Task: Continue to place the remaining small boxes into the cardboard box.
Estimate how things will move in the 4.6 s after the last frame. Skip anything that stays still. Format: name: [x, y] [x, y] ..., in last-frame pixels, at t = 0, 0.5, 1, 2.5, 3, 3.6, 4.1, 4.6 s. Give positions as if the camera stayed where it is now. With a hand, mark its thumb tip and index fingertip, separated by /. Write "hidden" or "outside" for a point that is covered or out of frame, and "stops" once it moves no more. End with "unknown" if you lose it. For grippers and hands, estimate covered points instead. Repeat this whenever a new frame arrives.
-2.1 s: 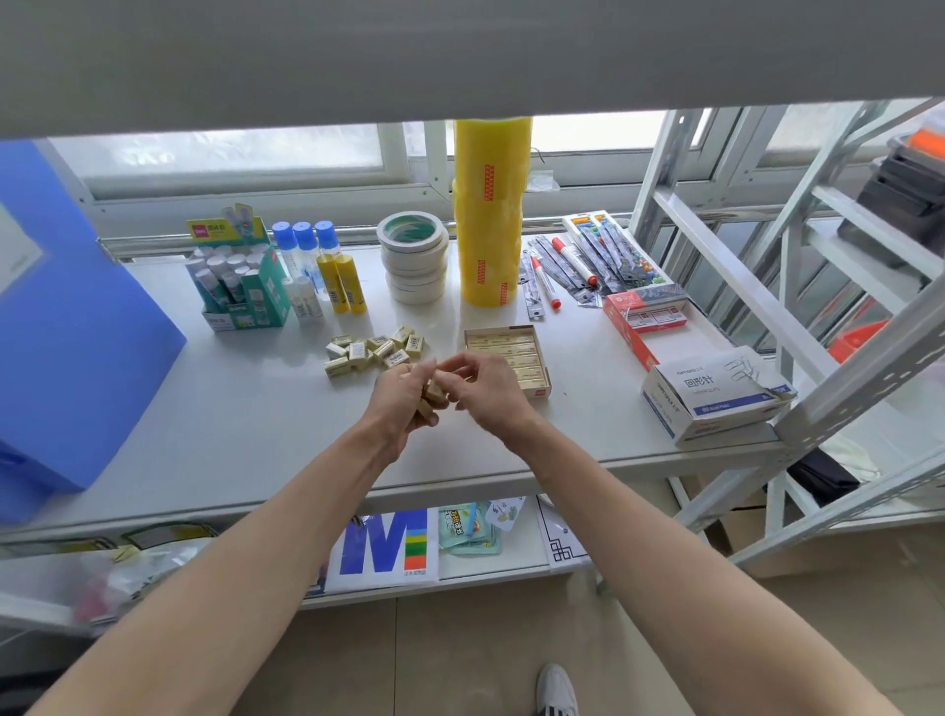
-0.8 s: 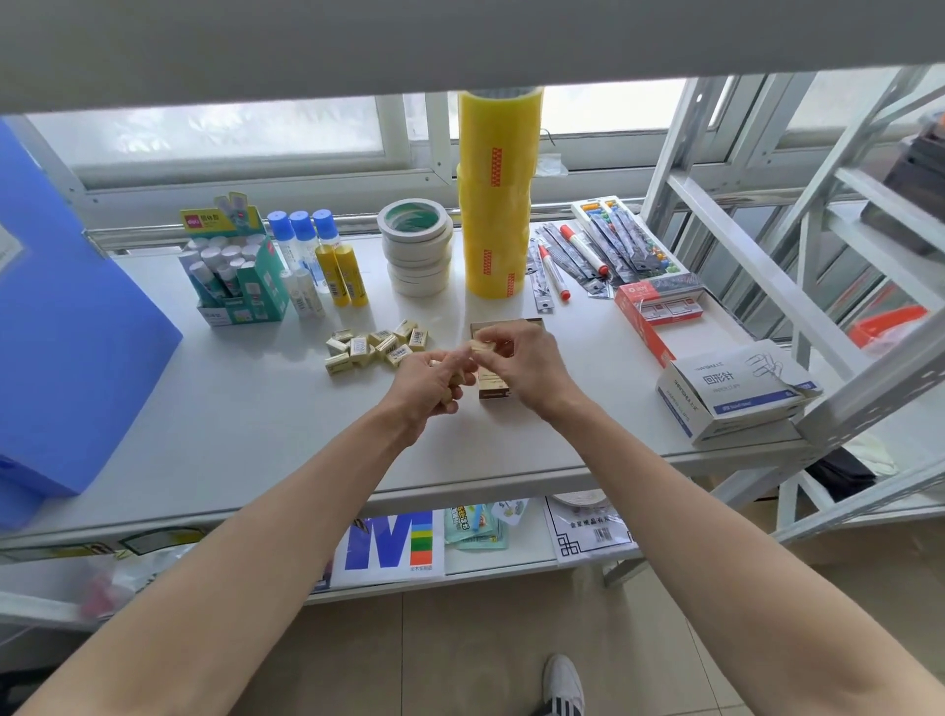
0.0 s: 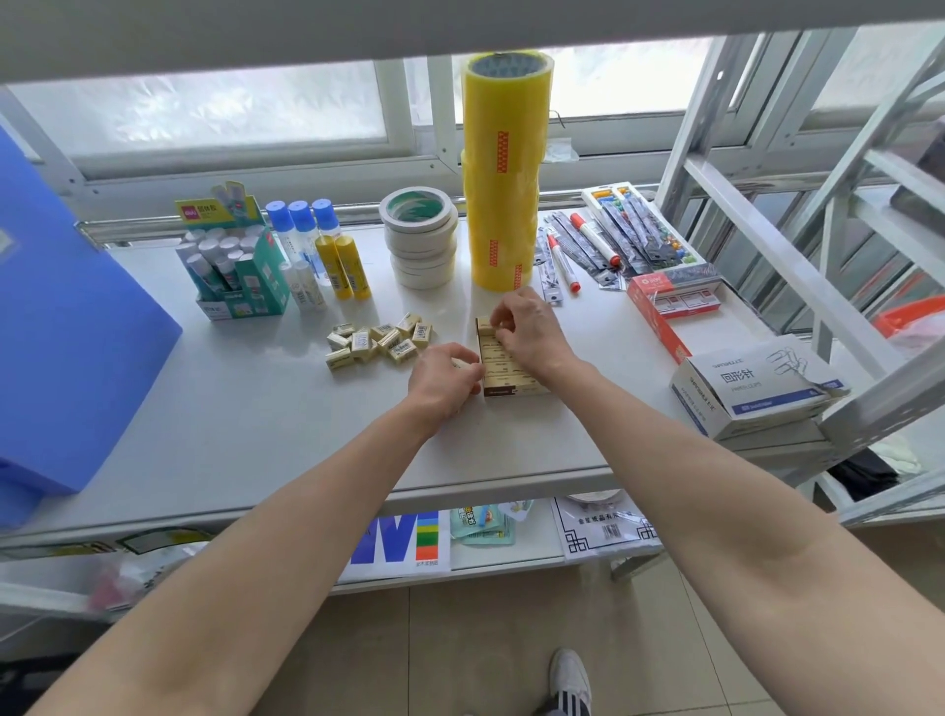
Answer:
small beige eraser box: hidden [449, 367] [478, 354] [523, 320] [511, 320] hidden hidden [513, 321]
small beige eraser box: hidden hidden hidden hidden hidden [442, 361] [462, 354] [476, 355]
left hand: [481, 364]/[481, 360] [428, 329]/[464, 354] [463, 344]/[472, 361] [480, 360]/[468, 352] [483, 370]/[476, 362] [409, 309]/[479, 345] [431, 321]/[475, 364] [469, 359]/[472, 354]
right hand: [501, 333]/[494, 326] [453, 346]/[455, 351] [486, 349]/[488, 347] [522, 326]/[533, 315] [523, 325]/[525, 314] [456, 342]/[454, 351] [460, 357]/[469, 352] [491, 349]/[486, 346]

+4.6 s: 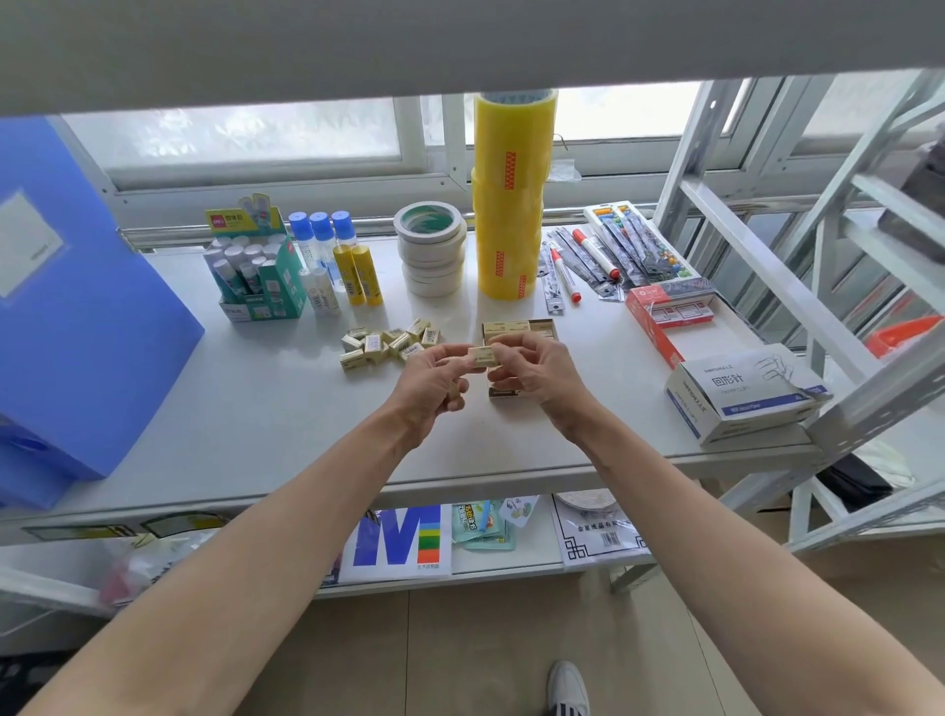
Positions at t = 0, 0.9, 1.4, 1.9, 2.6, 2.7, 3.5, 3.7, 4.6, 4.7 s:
small beige eraser box: [483, 356] [531, 345] [541, 328] [538, 326] hidden hidden [540, 324] stops
small beige eraser box: hidden hidden hidden hidden [457, 363] [459, 360] [482, 356] [481, 357] [508, 364] [508, 366]
left hand: [476, 360]/[478, 356] [497, 349]/[487, 349] [491, 373]/[482, 356] [488, 377]/[482, 357] [425, 323]/[471, 342] [422, 321]/[475, 343] [475, 355]/[475, 353] [470, 363]/[475, 356] [488, 353]/[481, 357] [487, 355]/[481, 360]
right hand: [496, 351]/[491, 349] [527, 354]/[539, 344] [549, 333]/[545, 320] [546, 327]/[549, 320] [472, 349]/[473, 345] [460, 368]/[459, 353] [492, 349]/[481, 347] [504, 357]/[481, 351] [489, 372]/[487, 352] [486, 376]/[487, 358]

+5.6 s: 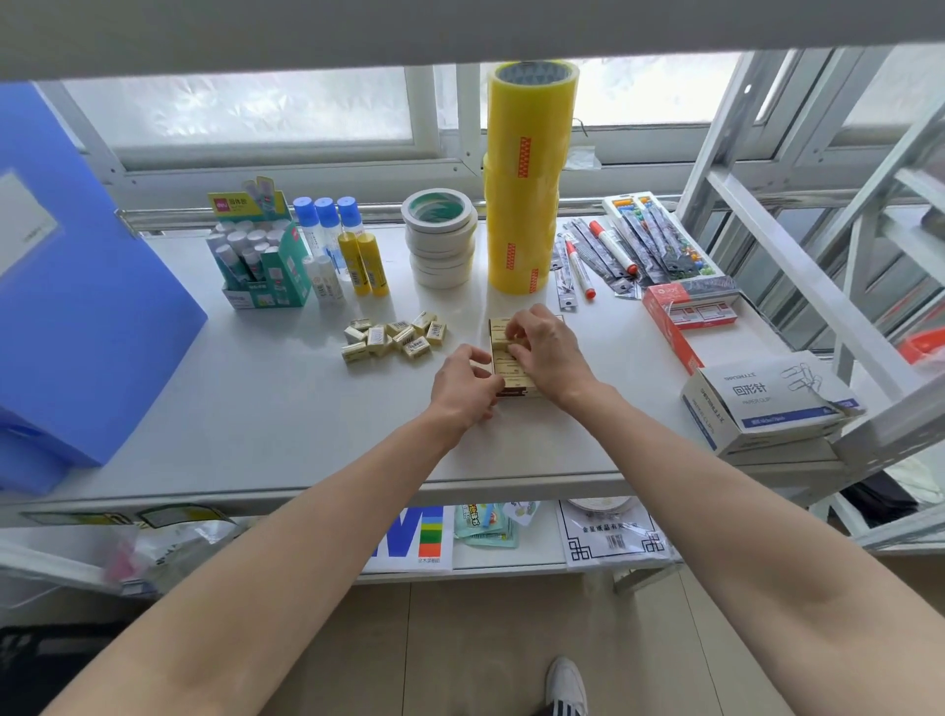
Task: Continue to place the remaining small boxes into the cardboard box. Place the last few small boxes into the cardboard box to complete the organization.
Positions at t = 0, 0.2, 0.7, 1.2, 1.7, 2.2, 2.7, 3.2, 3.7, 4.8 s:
small beige eraser box: hidden hidden hidden hidden hidden [422, 363] [431, 361] [441, 357] [437, 338] [507, 347]
handful of small beige eraser boxes: [385, 341] [385, 341] [385, 341] [387, 349] [393, 357] [400, 368] [408, 375] [403, 382] [375, 378] [479, 371]
left hand: [498, 377]/[488, 361] [499, 377]/[489, 363] [375, 355]/[347, 318] [390, 368]/[378, 337] [404, 378]/[388, 336] [419, 380]/[406, 345] [427, 386]/[405, 351] [412, 374]/[400, 355] [361, 336]/[391, 351] [509, 336]/[506, 341]
right hand: [515, 348]/[512, 338] [514, 348]/[511, 337] [411, 351]/[420, 314] [402, 360]/[408, 333] [405, 372]/[404, 344] [419, 375]/[405, 350] [422, 375]/[413, 355] [432, 360]/[434, 350] [447, 343]/[434, 334] [520, 346]/[520, 322]

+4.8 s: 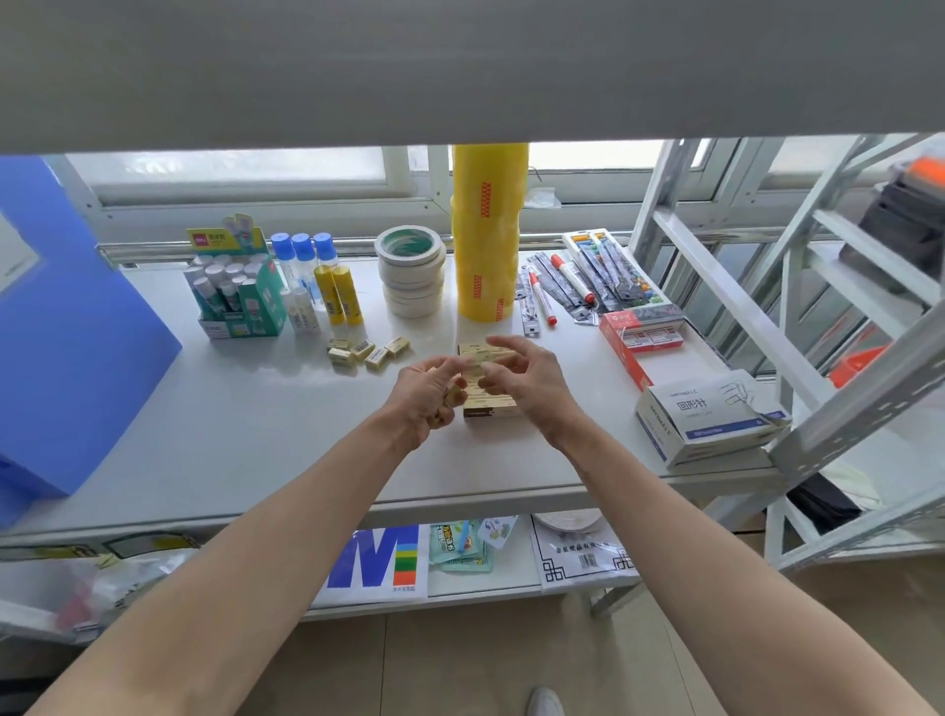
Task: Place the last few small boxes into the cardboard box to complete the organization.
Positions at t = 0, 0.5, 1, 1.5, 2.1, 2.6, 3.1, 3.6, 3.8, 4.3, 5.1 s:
small beige eraser box: [474, 371] [506, 360] [493, 361] stops
small beige eraser box: hidden hidden hidden hidden [447, 364] [468, 365] [536, 357] [518, 358] stops
handful of small beige eraser boxes: [447, 393] [436, 376] [441, 381] [432, 384] [424, 406] [442, 392] [446, 385] [449, 388] [449, 387] [415, 403] [410, 418]
left hand: [475, 360]/[473, 365] [462, 372]/[451, 375] [463, 382]/[456, 382] [423, 339]/[448, 371] [429, 351]/[459, 393] [460, 363]/[458, 373] [468, 385]/[459, 376] [465, 391]/[456, 375] [465, 390]/[456, 374] [400, 358]/[450, 375] [396, 345]/[430, 399]
right hand: [485, 369]/[485, 347] [507, 368]/[511, 355] [503, 366]/[500, 357] [495, 349]/[488, 346] [451, 349]/[450, 368] [463, 377]/[463, 357] [530, 358]/[537, 348] [524, 362]/[526, 348] [524, 365]/[525, 360] [457, 366]/[453, 374] [407, 393]/[422, 393]

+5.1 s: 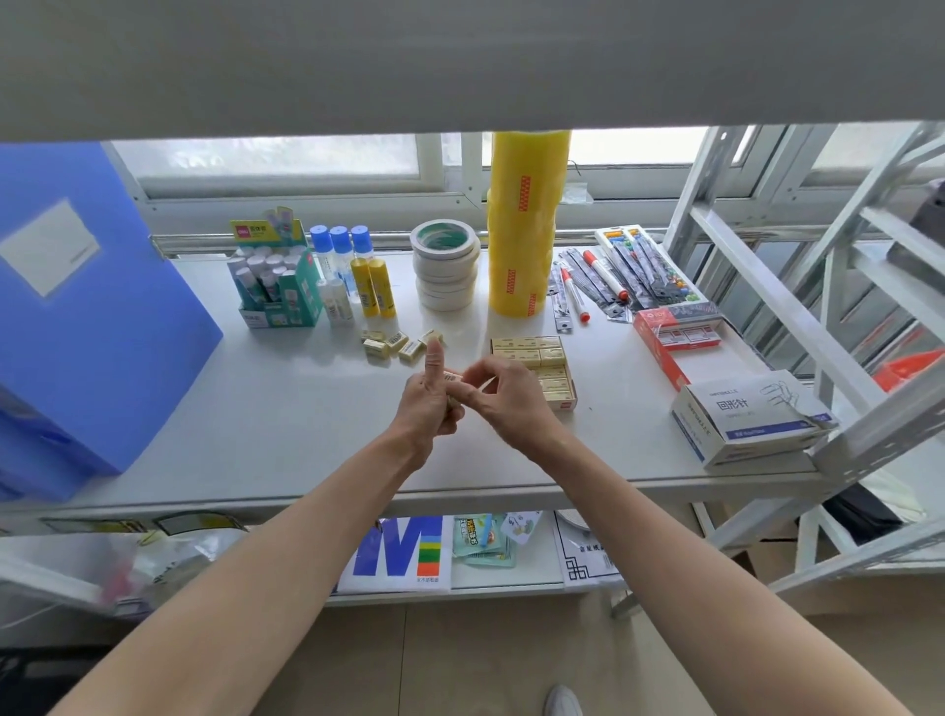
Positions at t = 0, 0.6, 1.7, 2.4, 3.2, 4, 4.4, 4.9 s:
small beige eraser box: [453, 379] [479, 373] [517, 374] [508, 371] stops
small beige eraser box: hidden hidden hidden hidden hidden [484, 383] [502, 385] [542, 371]
handful of small beige eraser boxes: [447, 409] [449, 401] [477, 390] [478, 390] [475, 396] [455, 418] [462, 411] [470, 403]
left hand: [435, 336]/[467, 391] [470, 366]/[468, 380] [502, 390]/[492, 380] [499, 391]/[491, 381] [474, 363]/[485, 381] [454, 364]/[482, 381] [496, 380]/[493, 386] [498, 381]/[495, 386]
right hand: [445, 384]/[458, 385] [496, 365]/[490, 355] [513, 377]/[525, 366] [507, 367]/[517, 365] [508, 365]/[513, 361] [482, 397]/[481, 374] [513, 384]/[504, 362] [542, 377]/[546, 363]

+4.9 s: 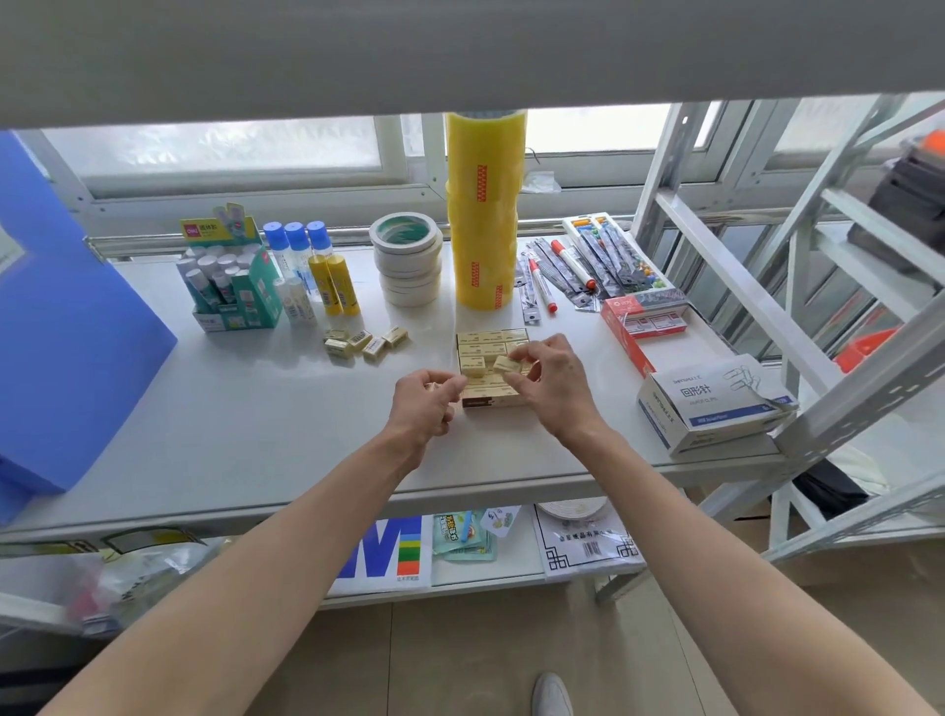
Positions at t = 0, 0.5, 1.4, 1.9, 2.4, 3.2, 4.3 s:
small beige eraser box: hidden hidden [415, 403] [422, 403] [467, 388] [526, 360] [516, 359]
handful of small beige eraser boxes: [435, 400] [443, 392] [417, 422] [419, 434] hidden hidden hidden
left hand: [462, 376]/[460, 382] [465, 390]/[459, 383] [386, 345]/[470, 377] [398, 351]/[471, 390] [458, 388]/[459, 389] [466, 388]/[457, 373] [431, 349]/[453, 366]
right hand: [506, 371]/[511, 356] [506, 371]/[507, 359] [424, 394]/[424, 388] [417, 400]/[431, 407] [474, 376]/[467, 389] [529, 364]/[533, 349] [516, 351]/[516, 349]

